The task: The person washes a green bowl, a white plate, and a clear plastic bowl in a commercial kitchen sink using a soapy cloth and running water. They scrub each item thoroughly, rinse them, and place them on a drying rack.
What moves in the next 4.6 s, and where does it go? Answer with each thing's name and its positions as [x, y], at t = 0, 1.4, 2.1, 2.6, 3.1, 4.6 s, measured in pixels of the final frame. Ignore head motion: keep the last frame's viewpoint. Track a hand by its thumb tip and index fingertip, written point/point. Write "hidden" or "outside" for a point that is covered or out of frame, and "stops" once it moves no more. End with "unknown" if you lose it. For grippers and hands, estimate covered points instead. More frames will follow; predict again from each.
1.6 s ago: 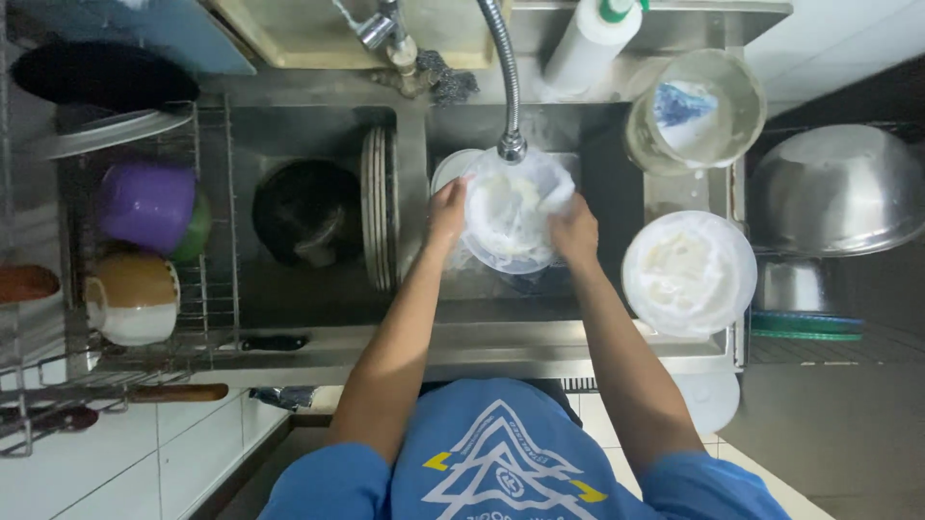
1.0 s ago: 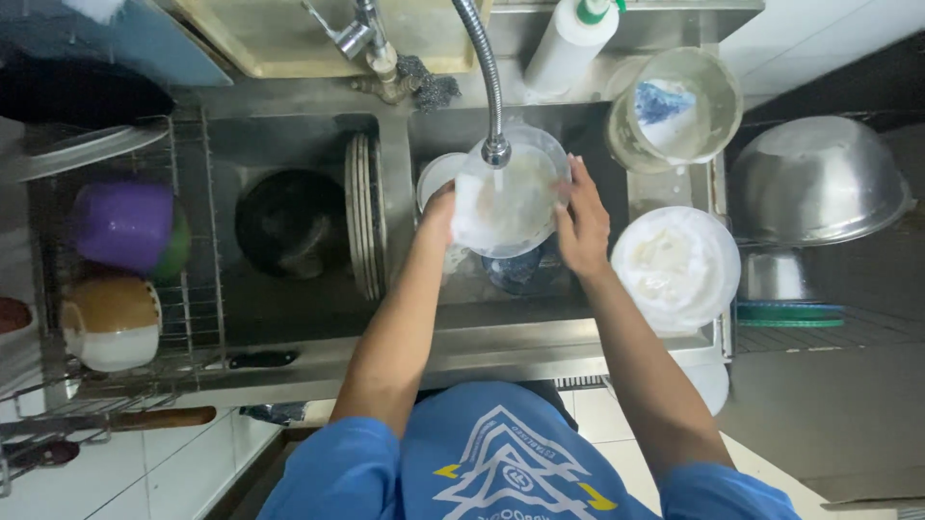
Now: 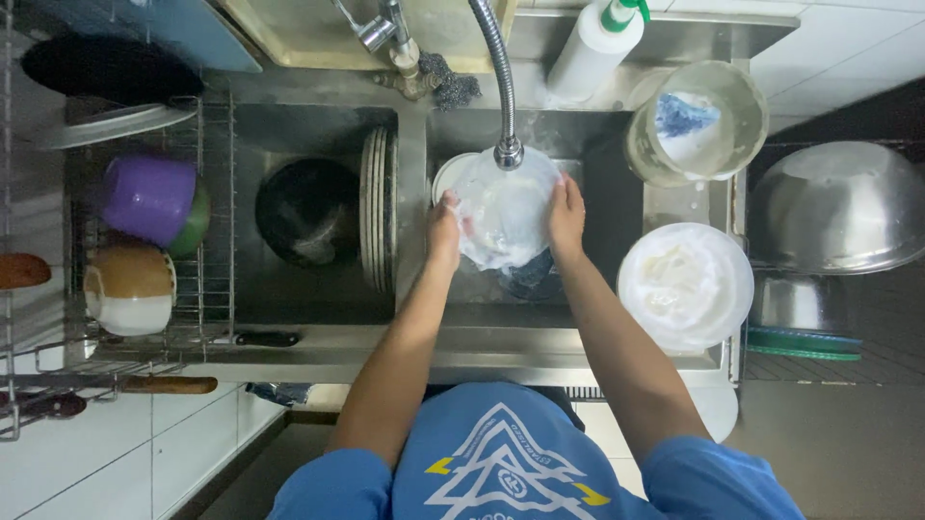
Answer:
clear plastic bowl: [503, 207] [495, 208] [489, 211] [528, 204] [500, 176] [529, 171]
left hand: [447, 192]/[463, 201] [437, 188]/[453, 207] [550, 188]/[548, 169] [478, 196]/[487, 190] [464, 164]/[459, 156] [474, 178]/[472, 167]
right hand: [561, 181]/[563, 173] [502, 195]/[489, 169] [531, 197]/[522, 198] [524, 239]/[524, 228] [526, 210]/[533, 181] [566, 205]/[601, 159]

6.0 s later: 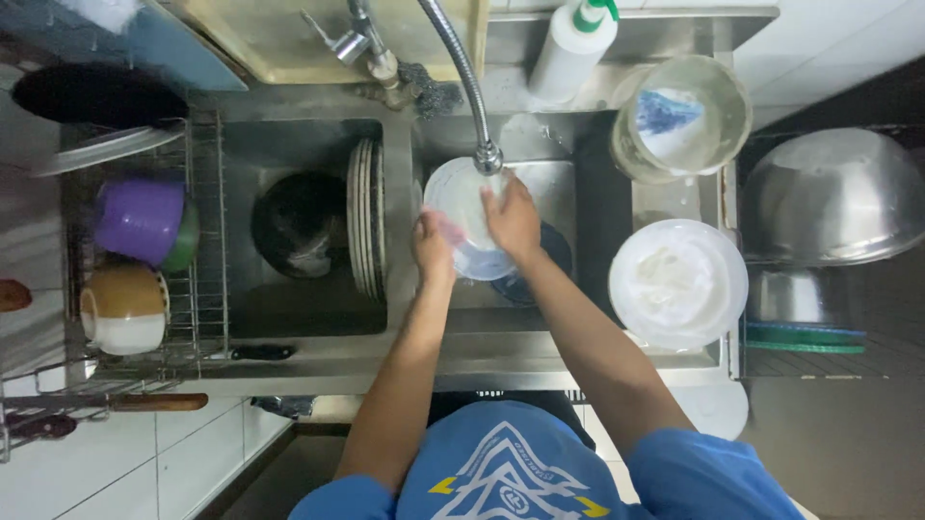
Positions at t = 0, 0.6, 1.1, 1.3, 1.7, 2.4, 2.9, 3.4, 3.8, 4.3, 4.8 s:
clear plastic bowl: [474, 218] [509, 202] [508, 197] [503, 196] [494, 202] [736, 229] [883, 333] [832, 321] [870, 309] [810, 307] [810, 320]
left hand: [426, 208]/[448, 220] [444, 185]/[449, 185] [445, 186]/[465, 181] [452, 193]/[467, 184] [458, 182]/[454, 179] [602, 205]/[608, 213] [721, 276]/[734, 266] [741, 285]/[745, 272] [653, 212]/[663, 199] [612, 207]/[620, 197] [599, 242]/[601, 226]
right hand: [483, 193]/[504, 170] [544, 208]/[551, 195] [516, 240]/[501, 241] [516, 253]/[508, 242] [518, 243]/[511, 239] [792, 290]/[802, 300] [922, 389]/outside [882, 379]/[889, 381] [837, 352]/[838, 340] [757, 348]/[782, 322] [695, 306]/[735, 275]

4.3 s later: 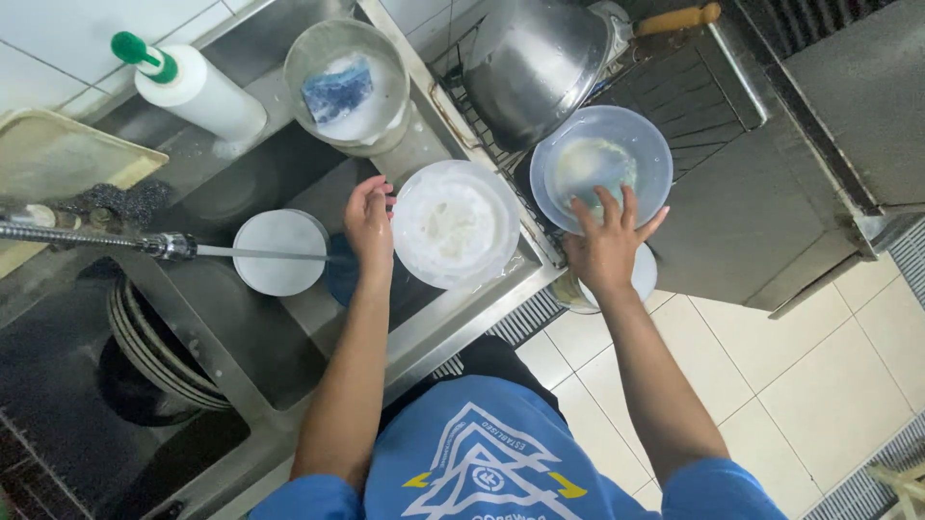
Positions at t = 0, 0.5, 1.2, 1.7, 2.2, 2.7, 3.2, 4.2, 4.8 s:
clear plastic bowl: [601, 172] [607, 190] stops
clear plastic bowl: [455, 224] [461, 216] [471, 219] [426, 200] [306, 272] [278, 269] [284, 261] [298, 265] [255, 251]
left hand: [378, 193]/[381, 178] [407, 221]/[401, 205] [414, 219]/[406, 204] [337, 218]/[367, 204] [250, 283]/[263, 271] [239, 285]/[246, 275] [289, 268]/[288, 255] [271, 287]/[293, 280] [233, 259]/[229, 252]
right hand: [575, 238]/[574, 206] [509, 231]/[519, 186] [532, 203]/[541, 196] [493, 192]/[498, 178] [370, 230]/[369, 218] [338, 239]/[330, 228] [293, 235]/[288, 222] [307, 222]/[302, 220] [298, 209]/[286, 204]

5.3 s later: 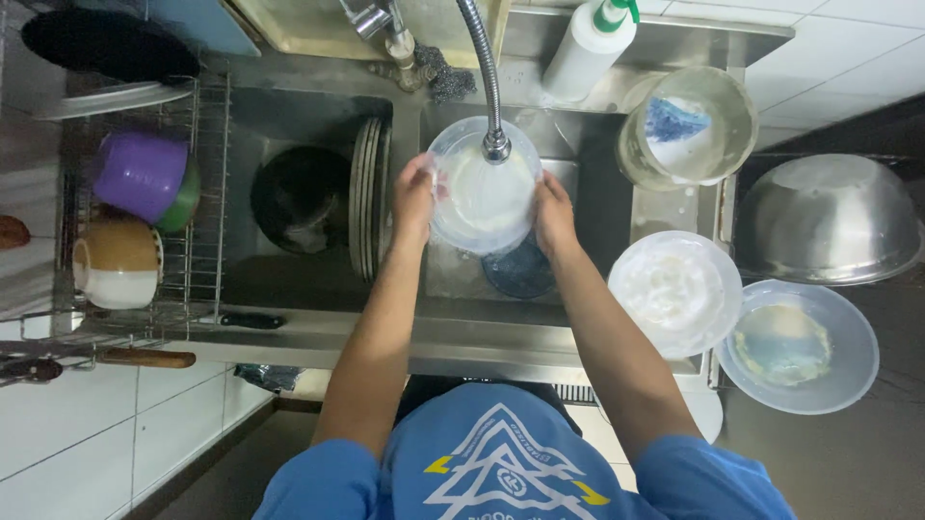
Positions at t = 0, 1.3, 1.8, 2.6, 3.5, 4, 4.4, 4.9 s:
clear plastic bowl: [483, 185] [500, 185] [498, 198] [480, 168] [472, 215] [492, 226] [561, 221] [715, 259]
left hand: [428, 172]/[428, 154] [455, 186]/[453, 167] [445, 175]/[449, 183] [442, 186]/[421, 155] [435, 186]/[439, 184] [436, 189]/[445, 193] [507, 196]/[515, 184] [664, 213]/[667, 184]
right hand: [532, 176]/[532, 168] [529, 237]/[514, 223] [534, 213]/[534, 206] [519, 217]/[508, 204] [495, 174]/[500, 166] [532, 200]/[531, 188] [567, 257]/[555, 256] [771, 306]/[791, 287]

